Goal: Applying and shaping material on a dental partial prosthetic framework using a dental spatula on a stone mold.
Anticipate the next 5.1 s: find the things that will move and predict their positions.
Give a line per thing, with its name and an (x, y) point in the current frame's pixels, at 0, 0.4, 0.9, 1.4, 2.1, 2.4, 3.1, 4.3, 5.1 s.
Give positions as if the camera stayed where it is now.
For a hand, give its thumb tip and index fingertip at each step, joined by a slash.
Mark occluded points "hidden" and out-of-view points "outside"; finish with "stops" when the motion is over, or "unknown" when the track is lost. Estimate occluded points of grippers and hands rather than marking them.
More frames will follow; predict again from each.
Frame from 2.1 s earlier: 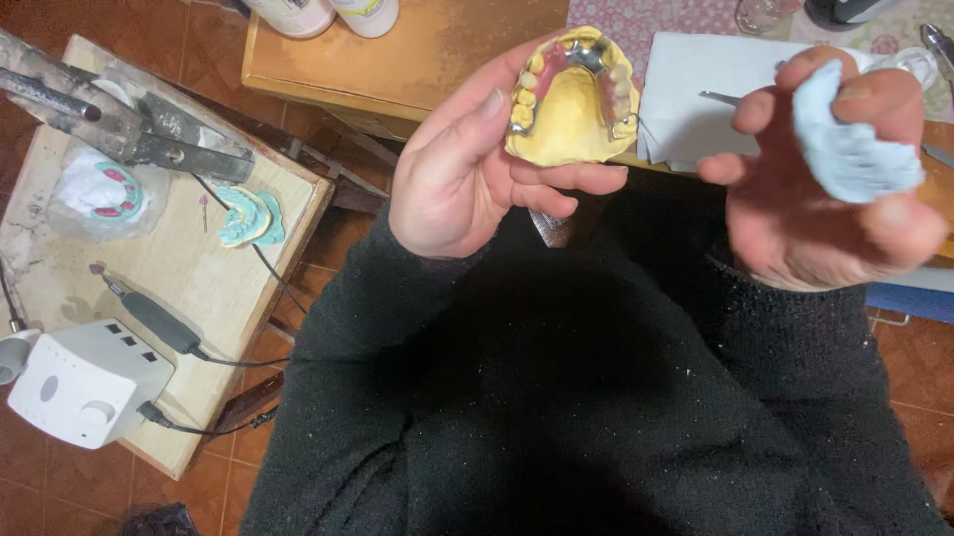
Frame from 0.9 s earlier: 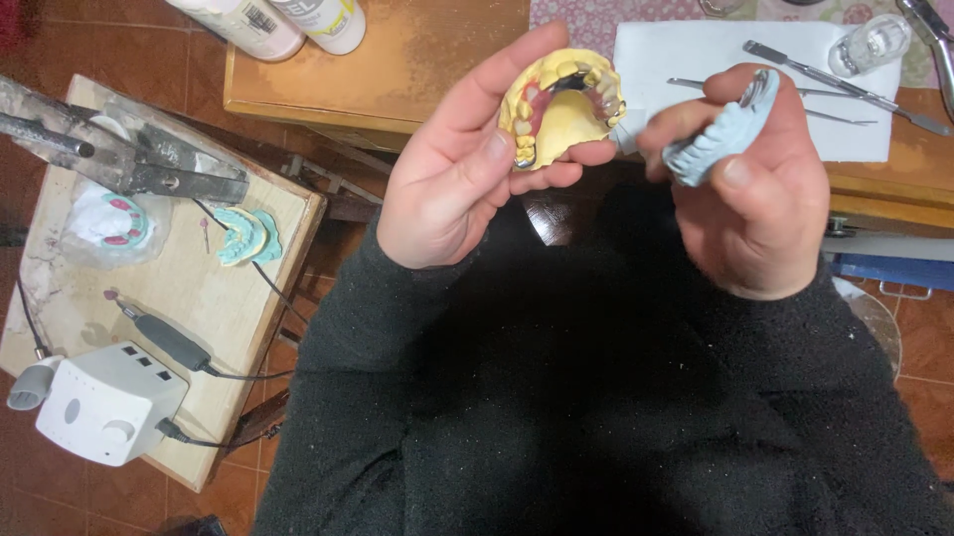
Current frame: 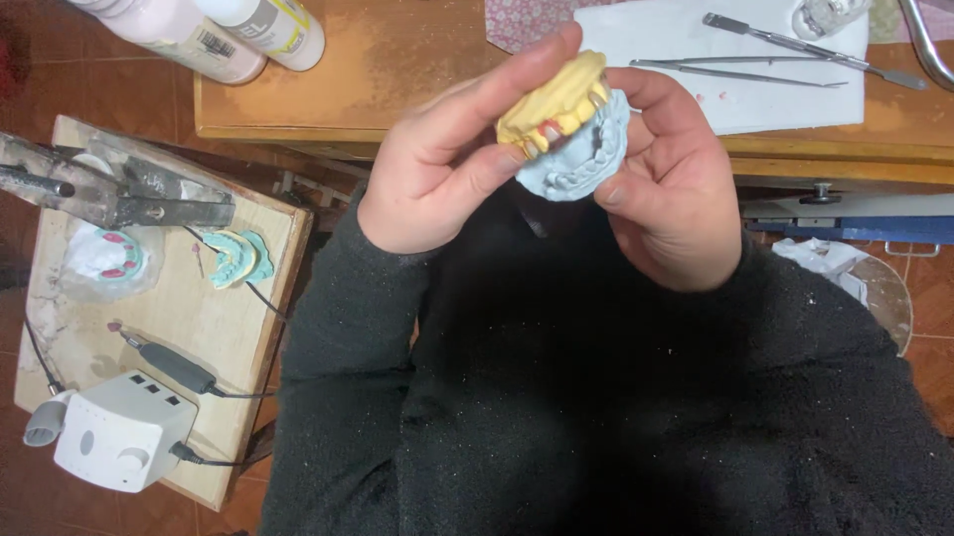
yellow stone dental mold with partial denture: (553, 103) (579, 120) (580, 124) (585, 128) (598, 123) (593, 122) (586, 112) (516, 95) (622, 131)
light blue dental mold: (581, 159) (599, 165) (598, 166) (598, 169) (592, 171) (590, 165) (584, 156) (589, 43) (603, 47)
left hand: (525, 156)/(543, 60) (536, 166)/(582, 79) (536, 179)/(573, 104) (539, 190)/(588, 110) (612, 190)/(608, 111) (599, 185)/(599, 108) (584, 179)/(589, 93) (474, 134)/(487, 39) (587, 170)/(620, 61)
right hand: (602, 188)/(603, 93) (615, 190)/(628, 87) (606, 199)/(626, 92) (603, 201)/(629, 98) (620, 186)/(631, 98) (618, 185)/(626, 93) (613, 175)/(631, 90) (589, 100)/(616, 93) (882, 69)/(875, 54)

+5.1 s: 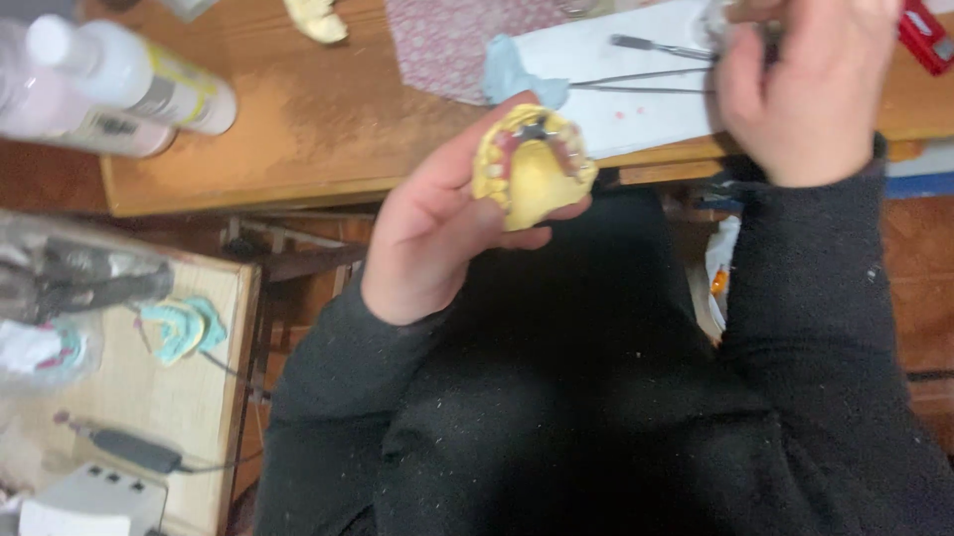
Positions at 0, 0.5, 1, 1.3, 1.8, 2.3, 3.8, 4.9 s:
left hand: (503, 207)/(520, 96) (531, 222)/(525, 103) (532, 244)/(525, 107) (536, 243)/(527, 104) (532, 240)/(529, 106) (528, 239)/(531, 128) (501, 216)/(527, 127) (520, 242)/(520, 128)
right hand: (776, 60)/(765, 48) (573, 230)/(584, 179) (554, 302)/(548, 186) (556, 292)/(554, 181) (566, 267)/(567, 160) (562, 291)/(552, 179) (574, 300)/(553, 161) (585, 311)/(554, 176)

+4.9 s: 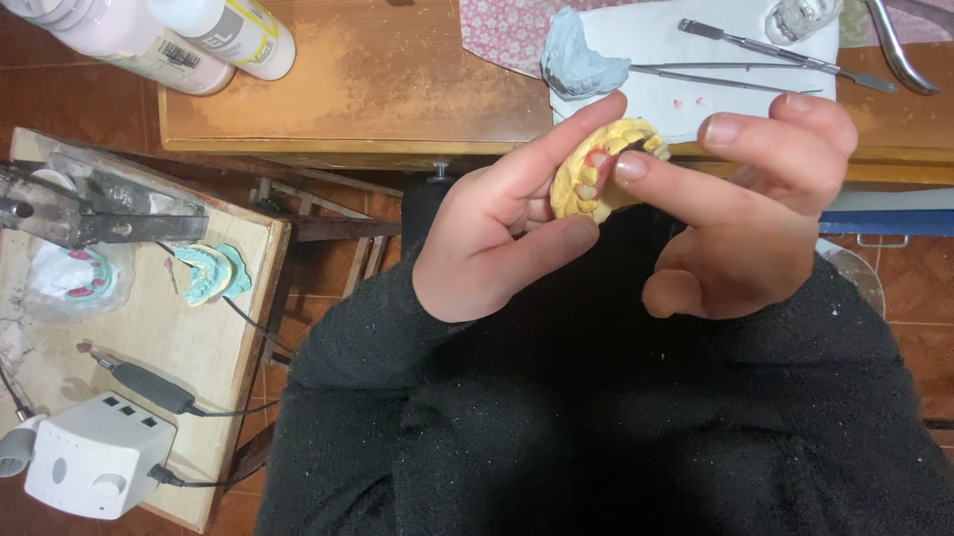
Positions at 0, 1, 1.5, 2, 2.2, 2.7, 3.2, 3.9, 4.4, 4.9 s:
yellow stone dental mold with partial denture: (601, 167) (584, 151) (589, 161) (590, 170) (590, 172) (579, 176) stops
double-ended metal dental spatula: (786, 55) (818, 75) (812, 77) (818, 160) (822, 210) (783, 215) (778, 215) (776, 216) (767, 223) (777, 216)
left hand: (584, 232)/(602, 114) (546, 171)/(572, 87) (549, 187)/(582, 92) (543, 195)/(593, 104) (556, 204)/(594, 117) stops
right hand: (653, 310)/(635, 168) (889, 108)/(876, 99) (861, 90)/(863, 90) unknown

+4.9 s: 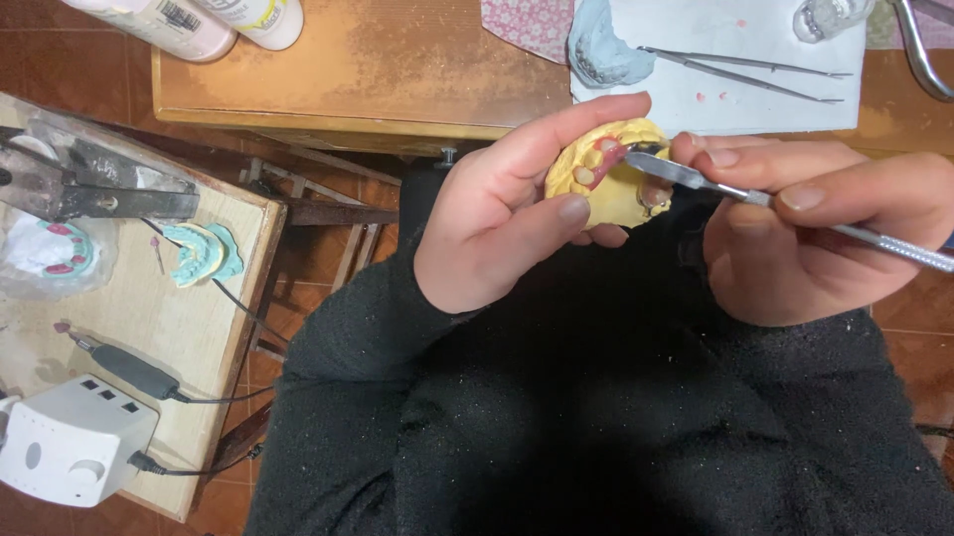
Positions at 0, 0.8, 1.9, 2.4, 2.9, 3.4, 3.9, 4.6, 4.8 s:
yellow stone dental mold with partial denture: (608, 173) (608, 173) (609, 175) (610, 173) (616, 169) (614, 172) (635, 177) stops
double-ended metal dental spatula: (823, 222) (805, 238) (804, 238) (804, 236) (911, 183) outside (888, 197) (807, 222) (805, 222)
left hand: (584, 204)/(628, 100) (578, 195)/(616, 113) (580, 198)/(622, 116) (582, 198)/(619, 115) (575, 193)/(621, 109) (569, 192)/(624, 99) (592, 198)/(644, 118) (610, 210)/(642, 112) (609, 209)/(642, 110)
right hand: (737, 199)/(800, 186) (728, 209)/(796, 196) (728, 208)/(792, 202) (728, 201)/(801, 193) (869, 169)/(907, 152) (912, 47)/(917, 43) (865, 178)/(909, 146) (748, 208)/(824, 183) (744, 208)/(823, 187)

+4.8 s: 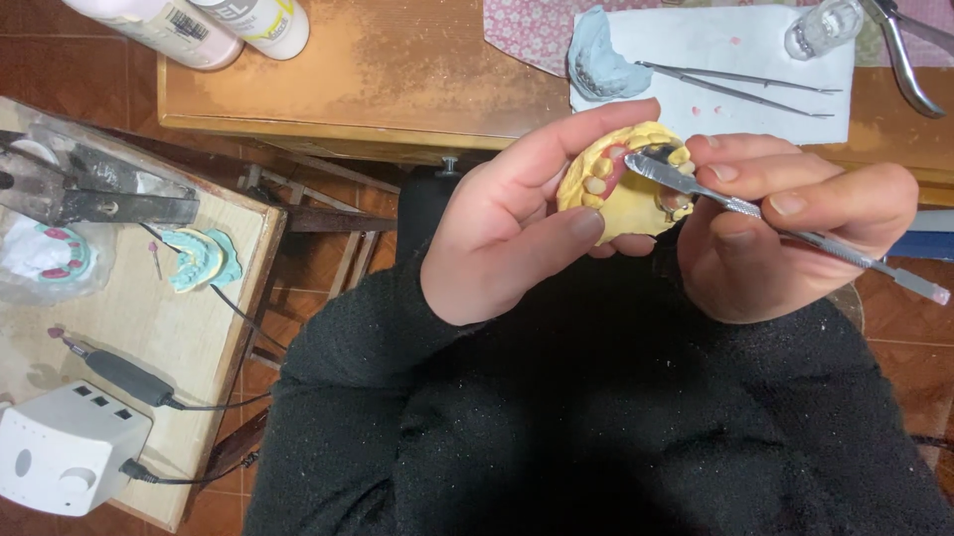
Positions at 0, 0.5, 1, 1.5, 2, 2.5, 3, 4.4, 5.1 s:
double-ended metal dental spatula: (786, 229) (778, 236) (783, 235) (783, 235) (779, 237) (783, 236) (783, 240) (776, 242) (786, 249)
right hand: (728, 215)/(802, 196) (712, 228)/(795, 204) (720, 220)/(801, 204) (720, 207)/(799, 203) (711, 228)/(794, 205) (723, 221)/(797, 207) (717, 223)/(799, 208) (725, 235)/(794, 210) (768, 210)/(808, 211)

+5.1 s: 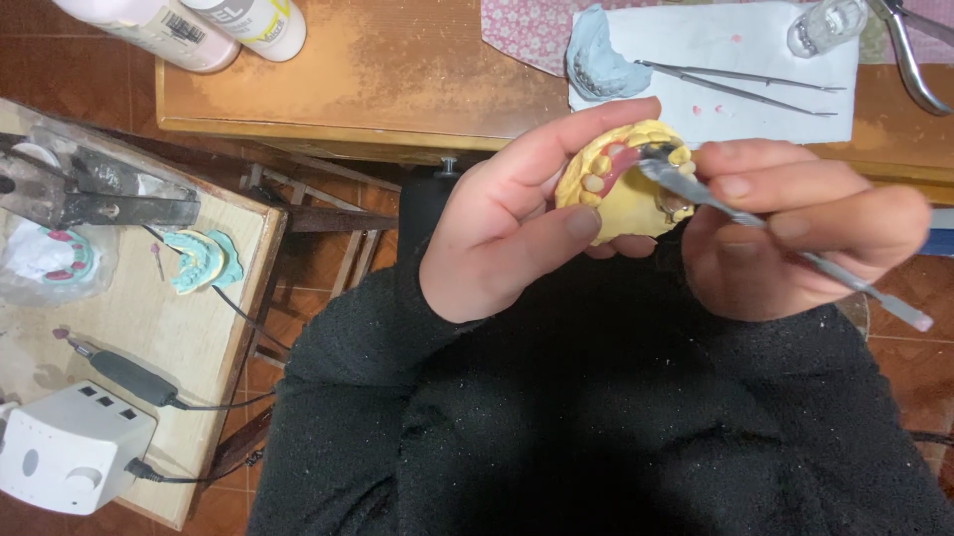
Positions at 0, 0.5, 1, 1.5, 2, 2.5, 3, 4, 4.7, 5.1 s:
double-ended metal dental spatula: (784, 243) (886, 106) (933, 127) (747, 233) (752, 232) (768, 226) (753, 232) (774, 241) (759, 227) (745, 241)
left hand: (593, 217)/(628, 120) (560, 203)/(605, 104) (574, 200)/(622, 114) (586, 205)/(618, 110) (583, 205)/(618, 108) (591, 209)/(619, 109) (597, 207)/(622, 109) (591, 207)/(621, 113) (587, 204)/(619, 108) (587, 200)/(619, 107)
right hand: (765, 203)/(807, 205) (907, 54)/(879, 54) (909, 69)/(870, 66) (659, 327)/(698, 240) (668, 332)/(689, 221) (672, 324)/(710, 211) (668, 321)/(726, 208) (679, 335)/(695, 227) (648, 310)/(697, 255) (652, 321)/(632, 161)

